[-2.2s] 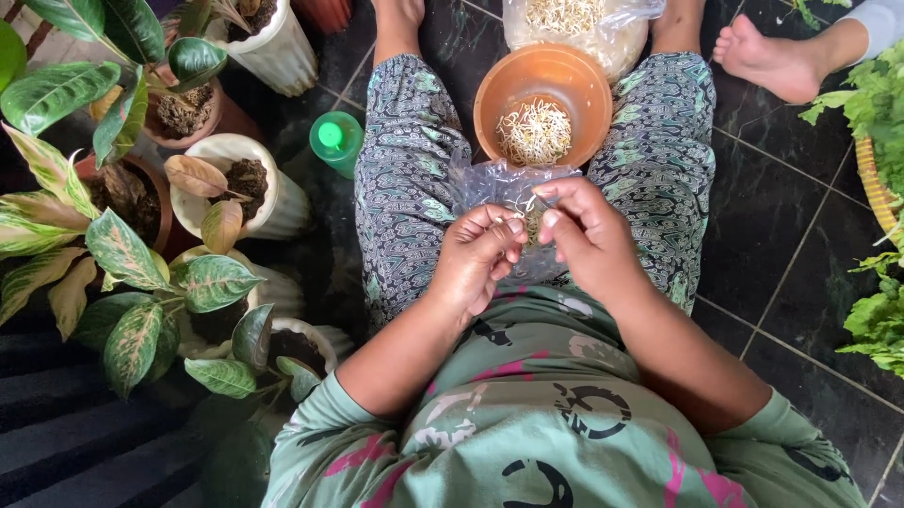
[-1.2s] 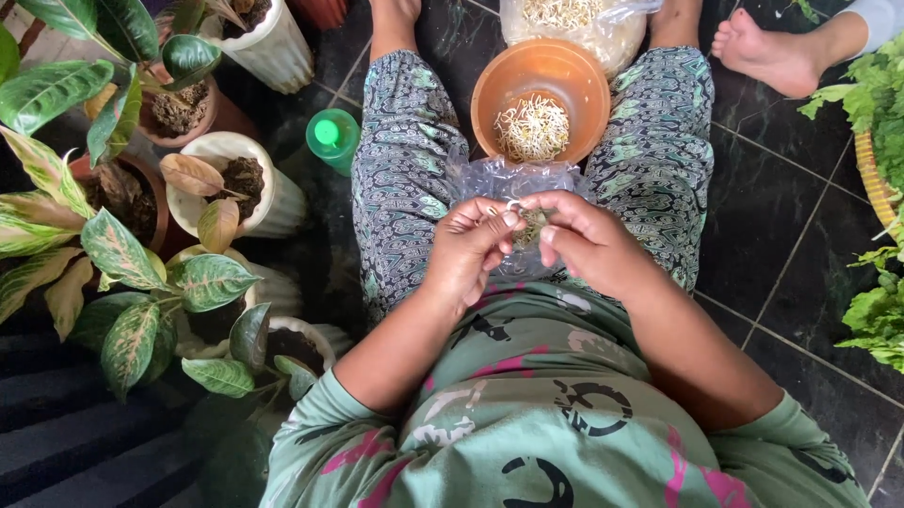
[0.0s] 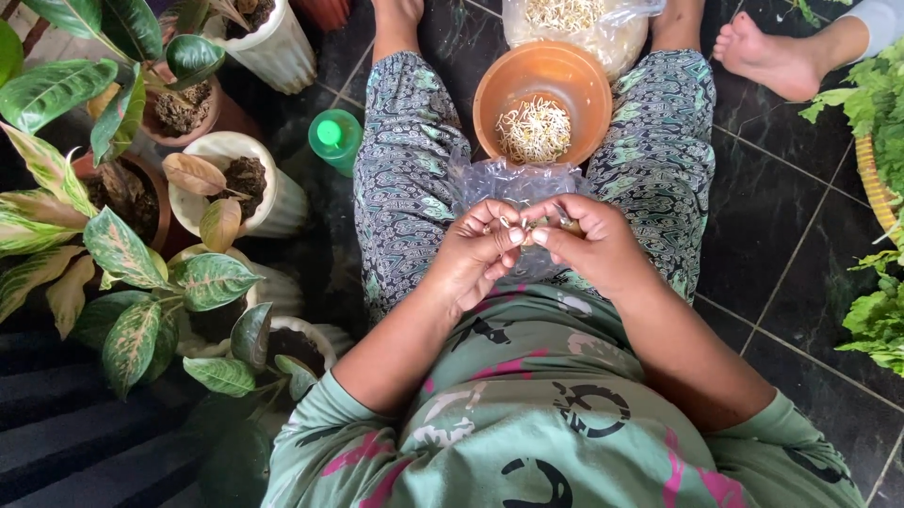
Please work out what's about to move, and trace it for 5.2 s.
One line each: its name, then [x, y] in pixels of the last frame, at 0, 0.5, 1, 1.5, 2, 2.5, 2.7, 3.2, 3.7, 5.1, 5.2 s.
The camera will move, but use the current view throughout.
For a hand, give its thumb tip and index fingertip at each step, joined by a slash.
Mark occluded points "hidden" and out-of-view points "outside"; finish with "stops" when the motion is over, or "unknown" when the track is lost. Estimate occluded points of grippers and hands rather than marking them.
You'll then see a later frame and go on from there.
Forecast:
small bunch of bean sprouts: [510, 223] [498, 232] [511, 214] [517, 217] [518, 219] [514, 216] [517, 213] [525, 223] [487, 230] [497, 209] [501, 215]
small knife: [565, 220] [592, 177] hidden hidden hidden hidden [559, 225] [556, 213] hidden [587, 215] [571, 224]
left hand: [522, 232]/[515, 218] [488, 201]/[524, 204] [506, 213]/[511, 206] [515, 215]/[514, 210] [520, 220]/[519, 213] [510, 210]/[511, 213] [509, 209]/[514, 210] [525, 221]/[526, 213] [476, 199]/[504, 195] [464, 169]/[528, 180] [436, 172]/[531, 167]
right hand: [536, 237]/[527, 210] [559, 179]/[557, 173] [568, 153]/[561, 125] [539, 226]/[528, 207] [539, 232]/[532, 215] [558, 212]/[549, 191] [546, 240]/[537, 224] [534, 222]/[535, 231] [570, 170]/[564, 137] [568, 227]/[558, 203] [555, 228]/[544, 207]

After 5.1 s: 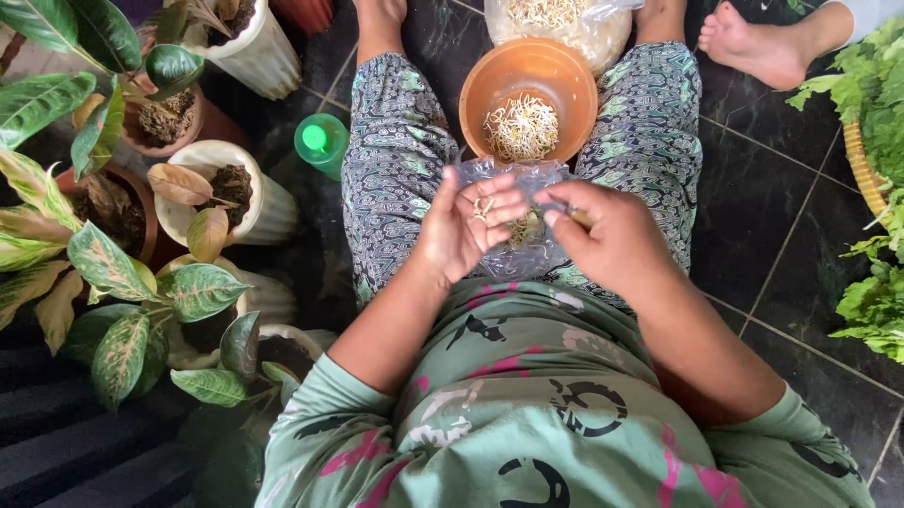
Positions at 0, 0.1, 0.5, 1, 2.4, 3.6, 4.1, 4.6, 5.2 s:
small bunch of bean sprouts: [483, 209] [487, 216] [493, 222] [496, 233] [513, 222] [500, 215] [512, 218] [480, 231] [489, 232]
small knife: [572, 213] [557, 222] [552, 224] [556, 223] [570, 207] [543, 222] [559, 211] [563, 212] [530, 241]
left hand: [448, 170]/[514, 179] [420, 175]/[515, 167] [397, 191]/[512, 160] [406, 202]/[511, 167] [505, 215]/[518, 203] [506, 222]/[501, 207] [508, 223]/[505, 204] [396, 202]/[497, 166] [402, 201]/[496, 160]
right hand: [553, 226]/[543, 201] [541, 227]/[529, 206] [530, 227]/[525, 204] [532, 224]/[537, 205] [541, 208]/[539, 207] [543, 236]/[527, 216] [530, 219]/[524, 210] [536, 203]/[519, 191] [511, 243]/[507, 223]

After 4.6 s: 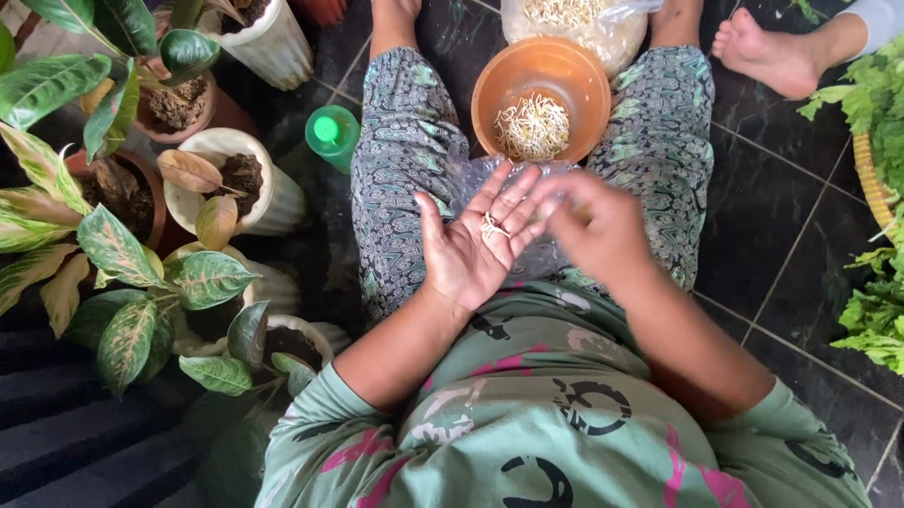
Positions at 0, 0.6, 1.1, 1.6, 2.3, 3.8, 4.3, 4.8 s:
small bunch of bean sprouts: [493, 227] [503, 229] [519, 221] [520, 221] [522, 217] [494, 213] [489, 220] [510, 230]
small knife: [578, 212] [542, 239] [560, 221] [564, 220] [567, 213] [567, 226] [570, 225] [541, 233]
left hand: [411, 196]/[513, 163] [417, 195]/[512, 157] [521, 226]/[521, 208] [522, 228]/[520, 222] [524, 224]/[526, 220] [475, 200]/[502, 207] [469, 202]/[510, 172] [484, 207]/[535, 180]
right hand: [551, 201]/[535, 188] [523, 240]/[520, 220] [539, 229]/[537, 219] [535, 229]/[534, 220] [534, 214]/[534, 212] [548, 234]/[533, 199] [549, 231]/[542, 193] [523, 231]/[519, 217]

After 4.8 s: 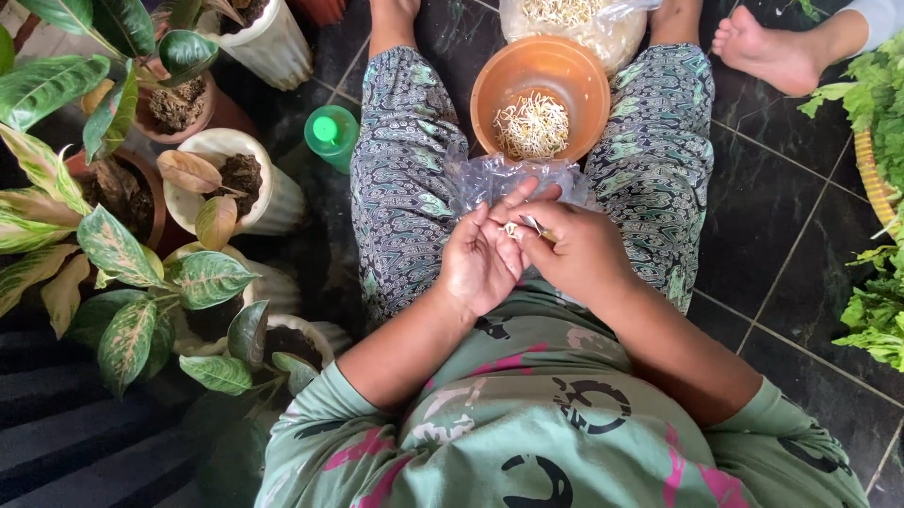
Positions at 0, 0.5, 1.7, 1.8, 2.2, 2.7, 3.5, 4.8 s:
small bunch of bean sprouts: [510, 229] [511, 240] [477, 208] [466, 205] hidden hidden hidden hidden
small knife: [541, 231] [574, 212] hidden hidden hidden hidden hidden hidden
left hand: [484, 206]/[534, 179] [515, 225]/[529, 209] [476, 199]/[484, 186] [462, 194]/[474, 184] [517, 102]/[535, 82] [432, 108]/[441, 105] [439, 100]/[459, 115] [446, 95]/[473, 113]
right hand: [522, 230]/[519, 216] [540, 218]/[540, 204] [550, 228]/[548, 184] [552, 233]/[557, 193] [590, 220]/[576, 211] [633, 206]/[617, 197] [536, 24]/[541, 13] [561, 20]/[569, 20]

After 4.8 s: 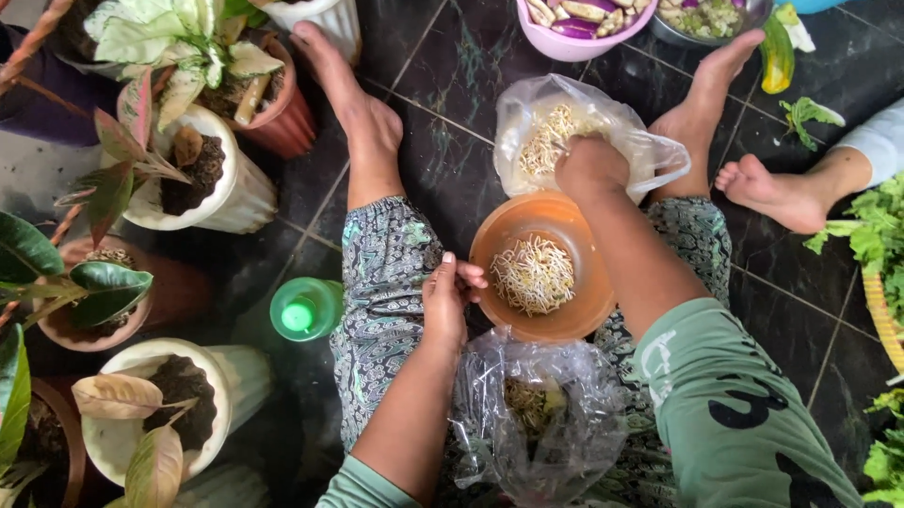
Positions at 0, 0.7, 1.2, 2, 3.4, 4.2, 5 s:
handful of bean sprouts: hidden [583, 115] [580, 137] [492, 315] [430, 381] [434, 375] [440, 372]
left hand: [446, 253]/[478, 270] [446, 254]/[477, 269] [442, 254]/[477, 267] [458, 279]/[495, 268] [420, 340]/[425, 368] [429, 337]/[432, 362] [436, 335]/[441, 359]
right hand: [565, 154]/[571, 151] [572, 120]/[585, 102] [570, 141]/[580, 127] [508, 338]/[485, 295] [550, 238]/[554, 242] [545, 241]/[543, 242] [572, 250]/[571, 235]

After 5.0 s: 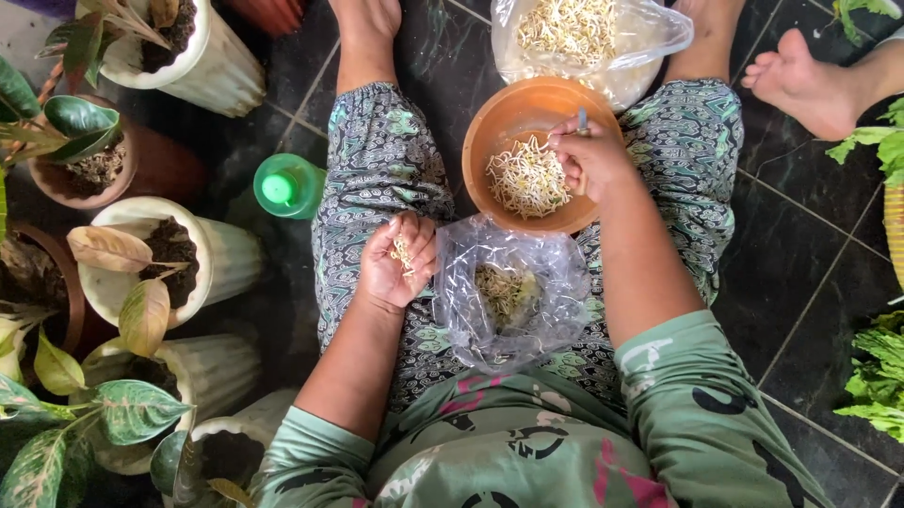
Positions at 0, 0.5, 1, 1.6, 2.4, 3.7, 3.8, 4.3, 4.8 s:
handful of bean sprouts: [403, 255] [403, 255] [406, 255] [383, 253] [360, 269] [511, 352] [497, 322] [497, 333] [480, 330]
small knife: [582, 127] [590, 130] [611, 140] [643, 156] hidden [564, 319] [570, 304] [592, 363] [548, 385]
left hand: [399, 219]/[403, 243] [399, 218]/[403, 242] [399, 220]/[406, 244] [371, 216]/[376, 235] [356, 233]/[362, 263] [513, 315]/[526, 336] [492, 293]/[505, 298] [485, 292]/[517, 288] [460, 292]/[489, 284]
right hand: [553, 146]/[554, 131] [559, 151]/[570, 143] [539, 157]/[537, 159] [617, 165]/[606, 146] [540, 135]/[552, 139] [540, 320]/[530, 311] [555, 308]/[550, 292] [550, 347]/[547, 339] [508, 376]/[514, 367]

